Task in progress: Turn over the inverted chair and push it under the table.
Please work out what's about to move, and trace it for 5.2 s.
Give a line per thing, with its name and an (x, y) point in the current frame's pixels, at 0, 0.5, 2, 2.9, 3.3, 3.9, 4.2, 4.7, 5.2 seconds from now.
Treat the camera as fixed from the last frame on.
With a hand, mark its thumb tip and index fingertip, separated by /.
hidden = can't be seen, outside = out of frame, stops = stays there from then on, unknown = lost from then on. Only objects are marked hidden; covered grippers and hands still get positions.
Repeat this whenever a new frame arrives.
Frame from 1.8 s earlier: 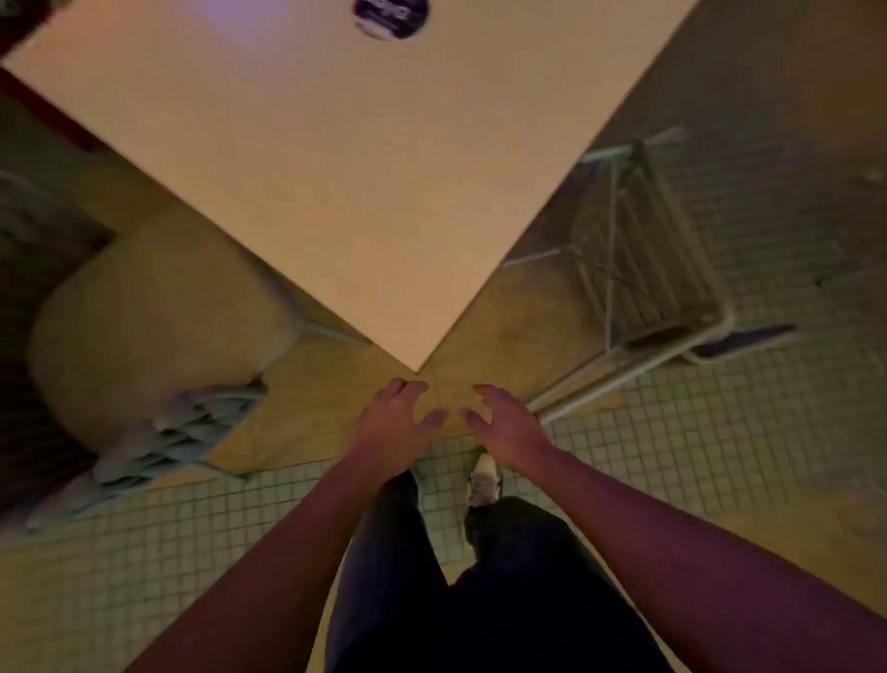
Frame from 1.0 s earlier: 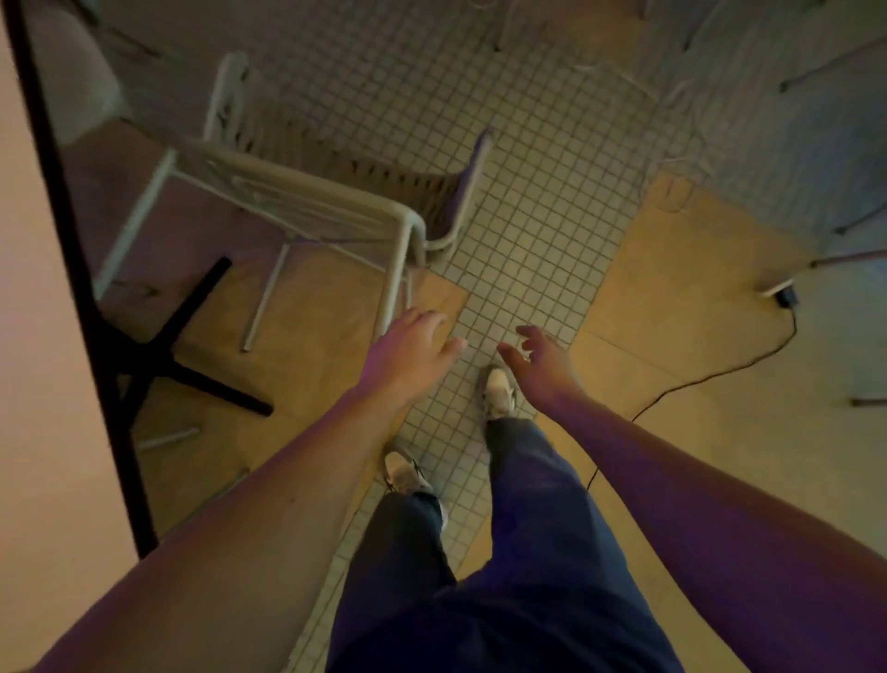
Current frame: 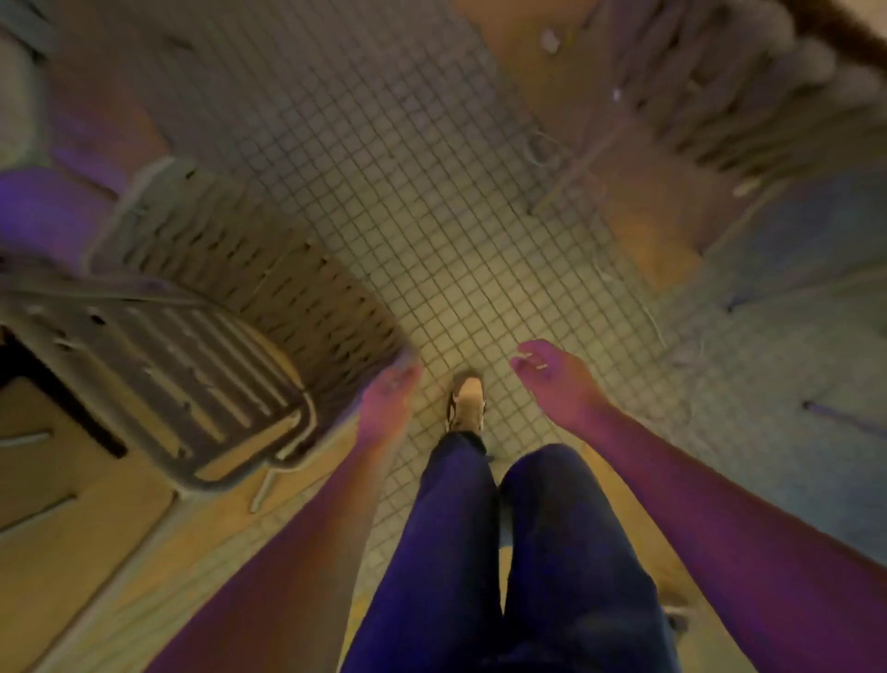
woven chair with bare slatted seat: (208, 340) (208, 340) (266, 349) (259, 365) (221, 387) (181, 412) (178, 415) (197, 406) (240, 417)
left hand: (414, 372)/(414, 372) (383, 311)/(369, 320) (384, 312)/(388, 321) (377, 342)/(385, 349) (374, 356)/(389, 360) (355, 404)/(382, 401) (353, 410)/(384, 411) (343, 448)/(371, 447) (372, 479)/(405, 470)
right hand: (511, 359)/(515, 351) (441, 216)/(437, 208) (306, 254)/(312, 264) (305, 260)/(306, 258) (283, 244)/(292, 231) (245, 243)/(259, 225) (233, 240)/(247, 218) (247, 248)/(262, 228) (265, 268)/(269, 249)

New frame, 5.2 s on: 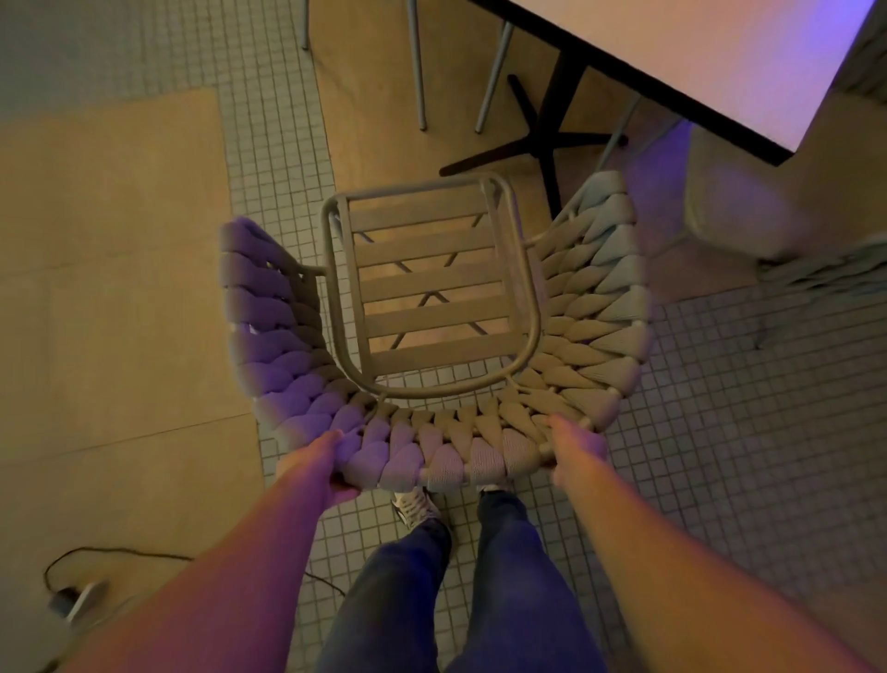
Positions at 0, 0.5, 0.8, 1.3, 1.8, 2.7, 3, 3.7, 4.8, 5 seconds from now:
woven chair with bare slatted seat: (438, 340) (434, 338) (423, 331) (398, 327) (385, 309) (386, 285) (395, 267) (414, 236) (410, 232) (417, 219)
left hand: (347, 429)/(342, 449) (312, 407)/(295, 405) (296, 398)/(282, 394) (249, 325)/(243, 319) (235, 267)/(230, 268) (272, 160)/(283, 111) (285, 138)/(297, 91) (315, 98)/(326, 50) (323, 104)/(330, 52) (349, 152)/(356, 115)
right hand: (548, 413)/(562, 423) (580, 385)/(596, 391) (569, 388)/(586, 386) (494, 425)/(515, 439) (444, 419)/(468, 442) (562, 351)/(592, 305) (567, 328)/(598, 284) (584, 285)/(617, 245) (566, 268)/(612, 236) (525, 244)/(563, 233)

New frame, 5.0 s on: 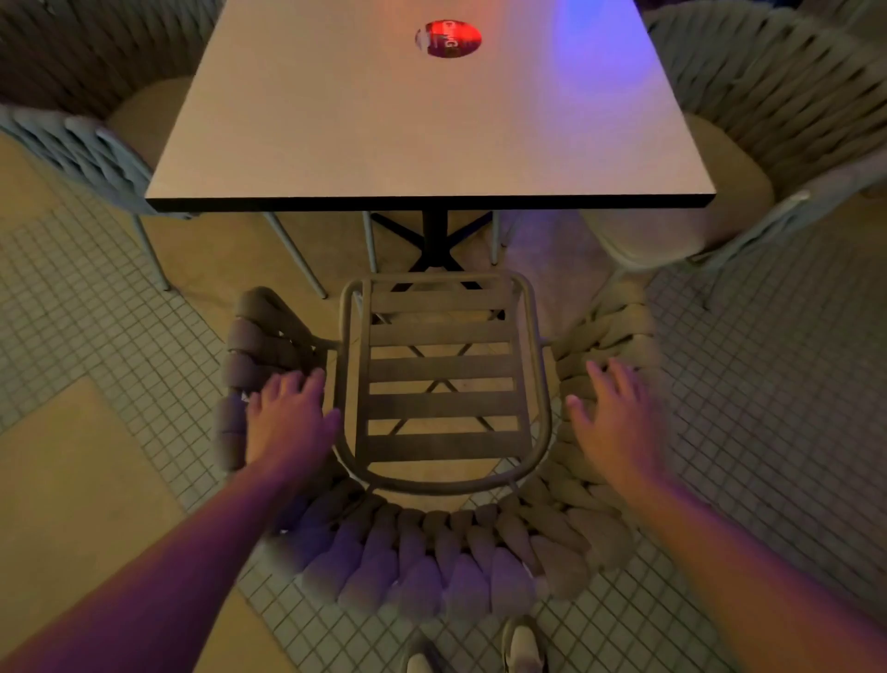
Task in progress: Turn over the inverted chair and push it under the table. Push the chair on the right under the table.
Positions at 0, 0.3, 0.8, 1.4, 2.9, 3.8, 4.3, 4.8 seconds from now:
woven chair with seat cushion: (755, 153) (755, 153) (755, 153) (755, 153) (755, 153) (757, 127) (776, 118) (764, 116)
left hand: (338, 409)/(320, 367) (441, 509)/(425, 478) (770, 378)/(728, 358) outside/(871, 225) (830, 110)/(820, 120) (835, 167)/(835, 194) (824, 175)/(818, 200) (774, 182)/(757, 204)
right hand: (573, 394)/(594, 360) (602, 453)/(613, 412) (830, 370)/(815, 338) outside (783, 22)/(750, 23) (737, 24)/(705, 7) (761, 13)/outside (757, 20)/outside

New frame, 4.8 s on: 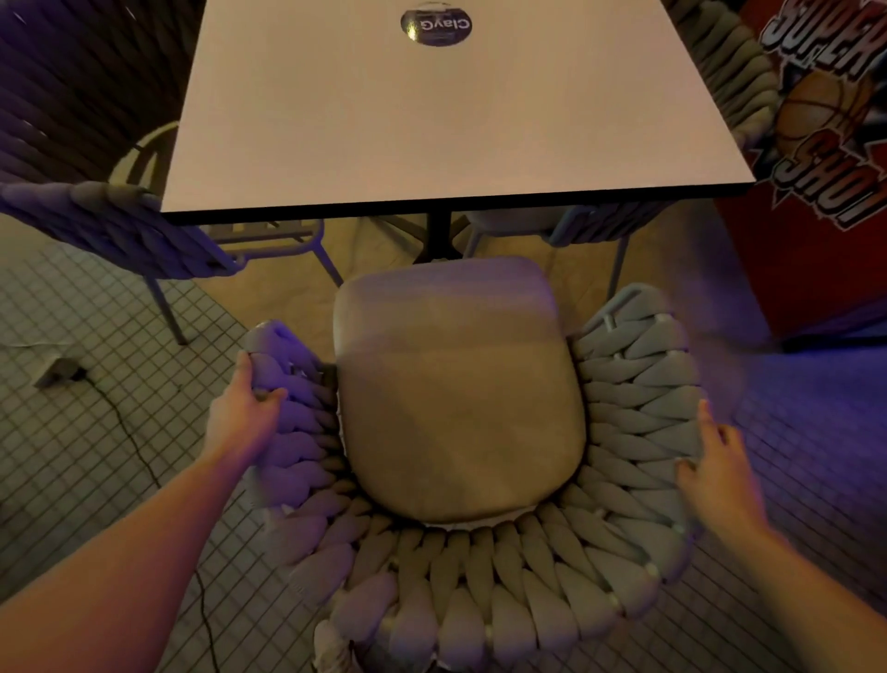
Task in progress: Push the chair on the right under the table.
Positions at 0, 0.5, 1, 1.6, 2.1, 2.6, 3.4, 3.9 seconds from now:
woven chair with seat cushion: (468, 458) (464, 431) (462, 431) (419, 412) (419, 412) (457, 414) (472, 422) (466, 421)
left hand: (283, 389)/(241, 352) (278, 361)/(239, 323) (280, 359)/(238, 323) (198, 392)/(190, 368) (218, 336)/(209, 316) (288, 362)/(258, 348) (287, 372)/(255, 346) (293, 351)/(258, 336)
right hand: (680, 464)/(704, 402) (664, 442)/(690, 383) (662, 440)/(691, 383) (343, 367)/(381, 338) (432, 288)/(473, 263) (678, 402)/(706, 364) (676, 413)/(704, 366) (605, 364)/(639, 339)

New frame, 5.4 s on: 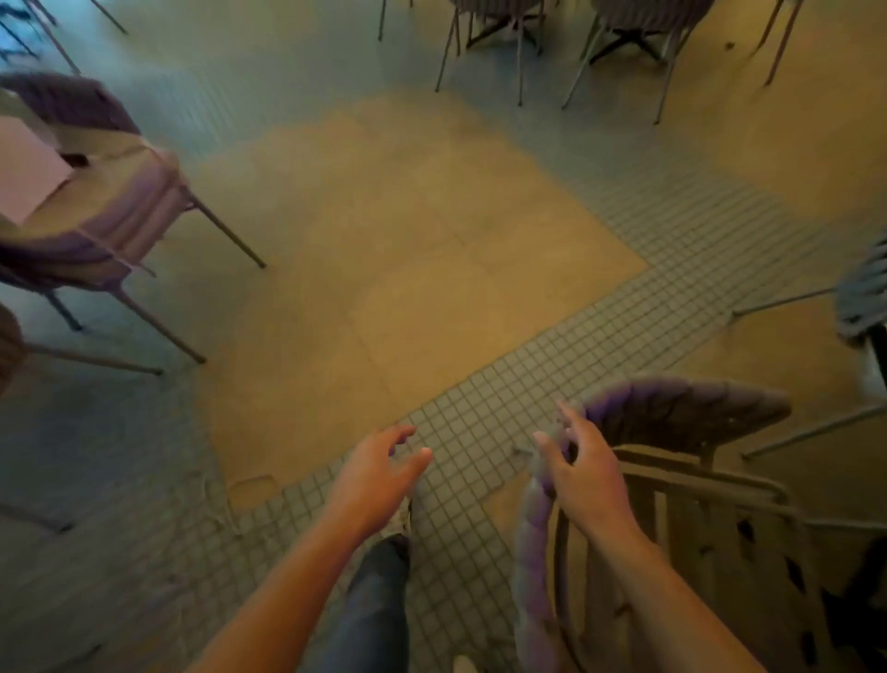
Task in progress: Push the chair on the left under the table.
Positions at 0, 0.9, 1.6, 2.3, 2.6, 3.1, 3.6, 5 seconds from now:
woven chair with seat cushion: (865, 298) (865, 298) (865, 298) (865, 298) (865, 298) outside outside (870, 335)
left hand: (430, 440)/(417, 417) (554, 93)/(552, 93) (838, 30)/(841, 38) outside outside outside outside outside
right hand: (538, 431)/(555, 398) (636, 141)/(654, 155) (864, 88)/(873, 115) outside outside unknown

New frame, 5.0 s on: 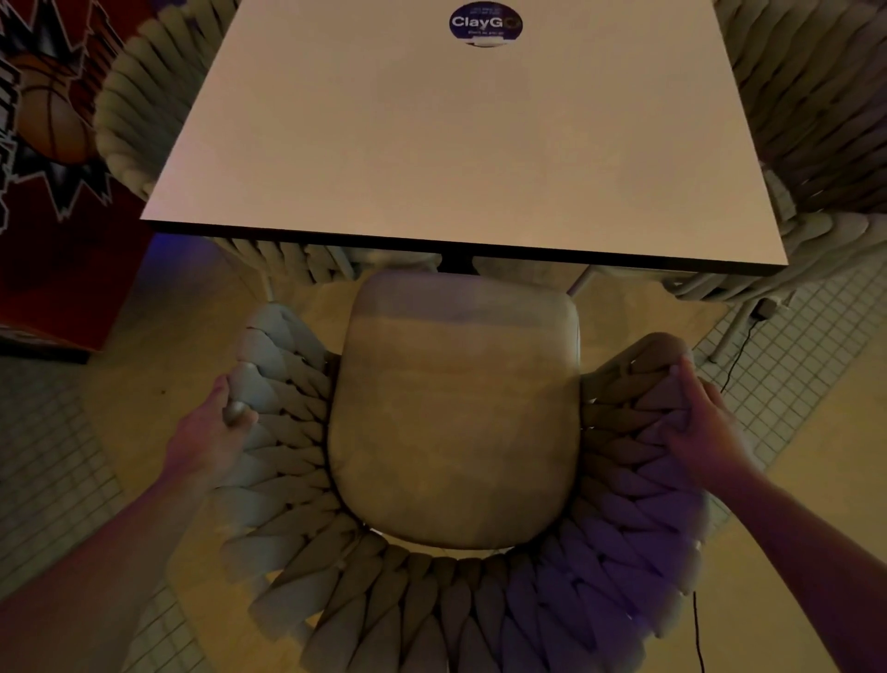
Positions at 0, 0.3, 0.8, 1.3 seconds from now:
left hand: (257, 408)/(224, 374) (255, 410)/(222, 376) (248, 425)/(216, 390) (243, 427)/(210, 393)

